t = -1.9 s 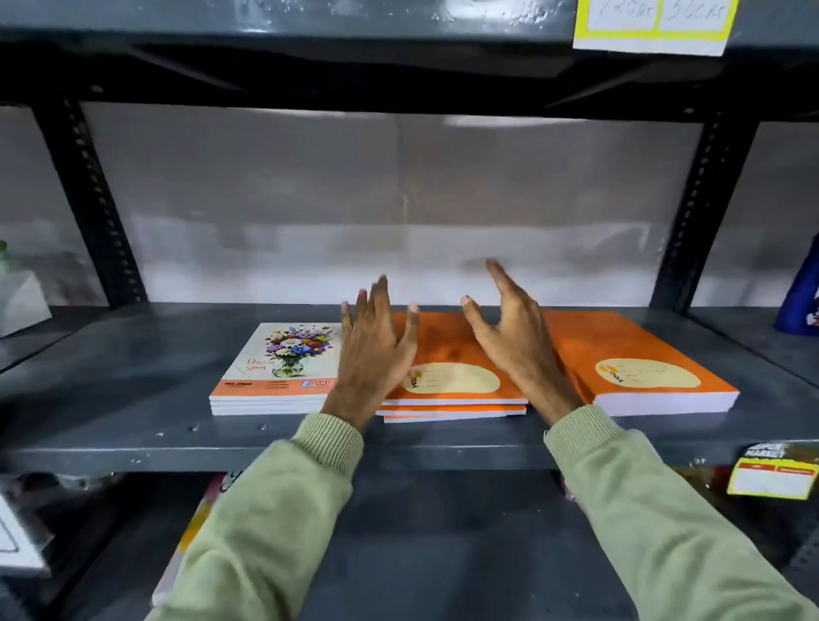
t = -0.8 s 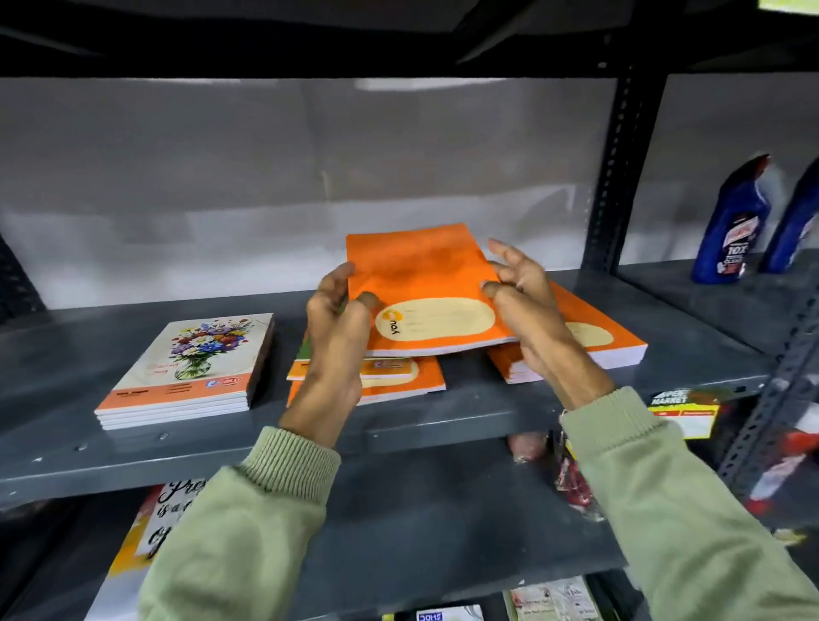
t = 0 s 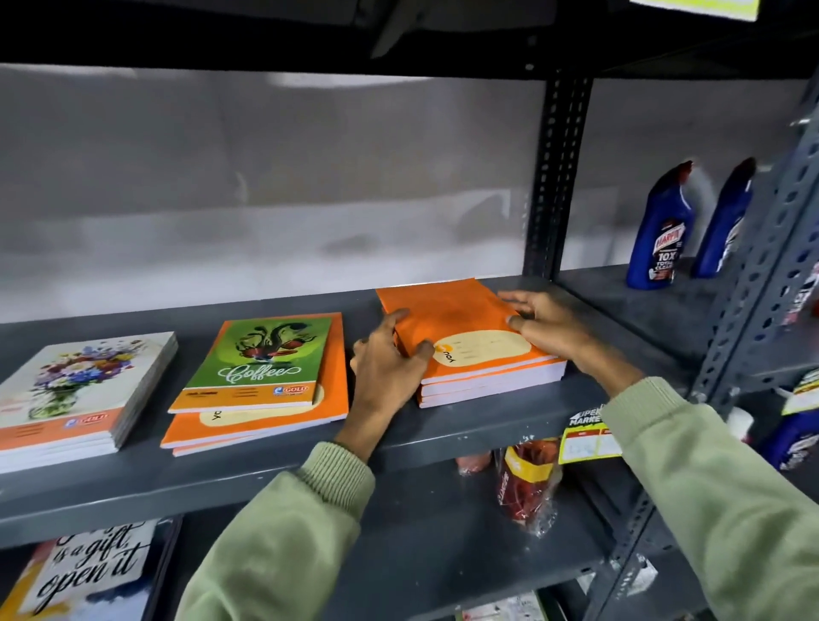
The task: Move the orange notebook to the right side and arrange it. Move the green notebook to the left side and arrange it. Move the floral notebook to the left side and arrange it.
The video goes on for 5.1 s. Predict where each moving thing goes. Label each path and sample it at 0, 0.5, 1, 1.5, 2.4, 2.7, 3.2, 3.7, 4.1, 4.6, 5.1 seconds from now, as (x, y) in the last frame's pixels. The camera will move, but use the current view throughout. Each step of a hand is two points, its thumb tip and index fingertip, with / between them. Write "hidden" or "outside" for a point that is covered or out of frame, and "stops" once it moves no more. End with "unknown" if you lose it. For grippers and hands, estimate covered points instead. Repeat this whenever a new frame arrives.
green coffee notebook: (260, 362) (260, 362) (240, 364) (238, 363) (83, 388) (58, 395) stops
orange notebook: (275, 412) (275, 412) (275, 412) (275, 412) (275, 412) (275, 412) (276, 370) (387, 304) (461, 324) (478, 323) (478, 323)
floral notebook: hidden hidden hidden hidden hidden hidden hidden (251, 387) (251, 387) (251, 387) (278, 378)
left hand: (436, 339)/(404, 307) (275, 313)/(251, 297) (248, 368)/(212, 362) (216, 369)/(174, 326) outside (157, 359)/(154, 347) (220, 389)/(207, 341) (315, 327)/(305, 279) (420, 340)/(408, 309) (354, 323)/(332, 309) (262, 371)/(238, 368)
right hand: (505, 320)/(497, 293) (342, 309)/(356, 277) (271, 368)/(313, 332) (251, 343)/(285, 333) (28, 373)/(108, 342) (249, 347)/(317, 308) (313, 364)/(324, 325) (450, 296)/(438, 247) (505, 315)/(494, 286) (401, 304)/(395, 274) (262, 374)/(302, 344)

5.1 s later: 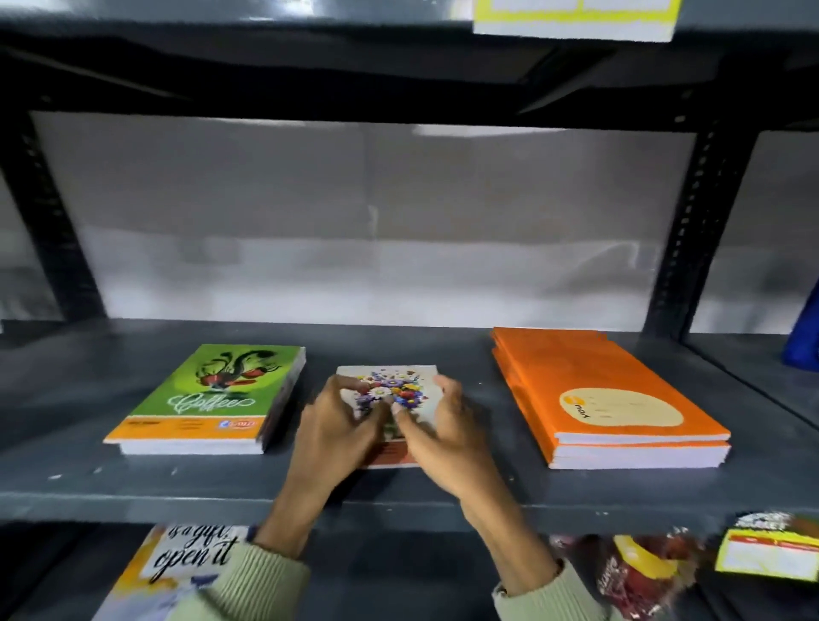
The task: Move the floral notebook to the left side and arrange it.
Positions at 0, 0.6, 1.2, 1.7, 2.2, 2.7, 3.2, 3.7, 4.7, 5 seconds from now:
floral notebook: (388, 407) (320, 377) (235, 391) (231, 392) (232, 387) (235, 383) (236, 381) (234, 380) (255, 384) (257, 382)
stack of floral notebooks: (205, 443) (205, 443) (217, 409) (218, 404) (222, 401) (228, 399) (232, 398) (231, 398) (254, 400) (259, 398)
left hand: (391, 402)/(367, 395) (250, 373)/(255, 341) (170, 375)/(164, 364) (152, 443)/(164, 390) (146, 452)/(162, 388) (159, 447)/(166, 387) (149, 441)/(164, 386) (145, 446)/(164, 398) (157, 348)/(195, 359) (161, 347)/(196, 361)
right hand: (392, 405)/(425, 379) (339, 373)/(351, 343) (188, 390)/(231, 357) (181, 444)/(222, 378) (193, 442)/(230, 381) (202, 438)/(238, 380) (214, 434)/(227, 393) (213, 430)/(227, 390) (270, 354)/(276, 360) (270, 360)/(263, 367)

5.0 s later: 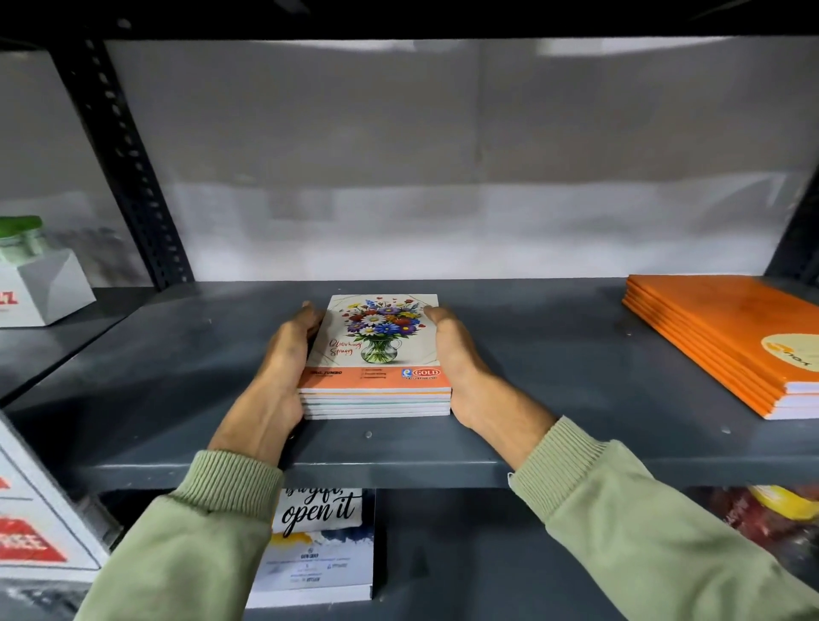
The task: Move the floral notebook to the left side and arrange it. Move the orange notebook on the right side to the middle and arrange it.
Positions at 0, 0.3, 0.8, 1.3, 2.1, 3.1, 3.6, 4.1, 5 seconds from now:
orange notebook: (742, 327) (742, 327) (742, 327) (727, 327) (708, 329) (701, 331) (706, 331) (710, 330) (727, 330)
floral notebook: (377, 341) (378, 337) (352, 331) stops
stack of orange notebooks: (738, 343) (738, 343) (738, 343) (723, 346) (706, 347) (701, 350) (707, 350) (712, 349) (734, 349)
stack of floral notebooks: (377, 357) (377, 354) (347, 348) stops
left hand: (311, 306)/(340, 320) (313, 294)/(338, 318) (557, 224)/(526, 242) (726, 290)/(768, 313) (706, 252)/(672, 259) (680, 283)/(671, 273) (682, 283)/(671, 274) (699, 280)/(666, 272) (749, 303)/(775, 317)
right hand: (425, 316)/(406, 324) (437, 302)/(406, 334) (653, 237)/(625, 240) outside outside outside outside outside outside

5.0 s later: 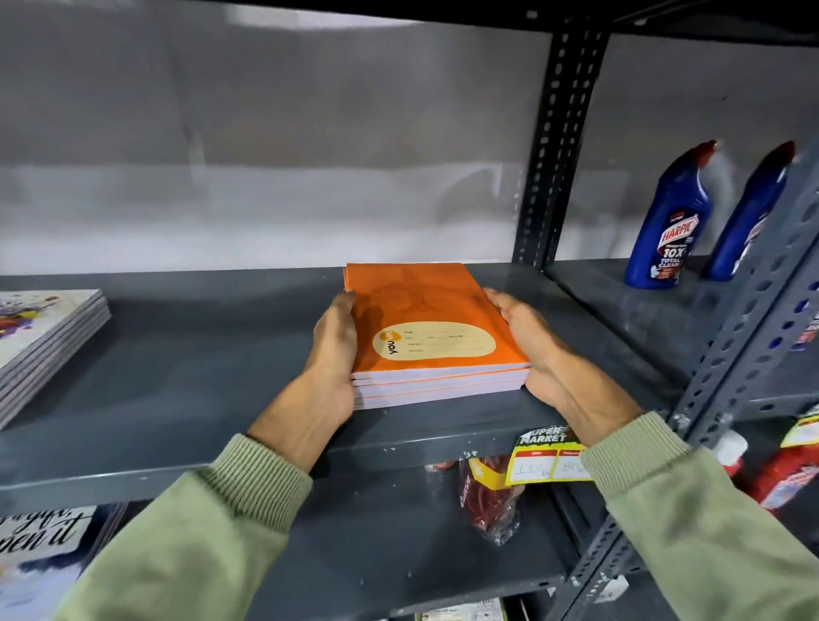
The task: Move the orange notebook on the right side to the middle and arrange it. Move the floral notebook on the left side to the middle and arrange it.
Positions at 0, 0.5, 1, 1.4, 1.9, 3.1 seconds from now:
orange notebook: (425, 316) (425, 315) (361, 319) (326, 323) (347, 322) (347, 322)
stack of orange notebooks: (429, 334) (429, 331) (362, 335) (325, 338) (342, 339) (342, 339)
left hand: (354, 291)/(382, 304) (347, 306)/(362, 306) (256, 311)/(276, 313) (194, 314)/(235, 319) outside (1, 326)/(44, 326)
right hand: (486, 289)/(463, 311) (483, 288)/(464, 305) (407, 294)/(390, 320) (362, 297)/(342, 311) (64, 251)/(124, 235) (129, 311)/(114, 323)

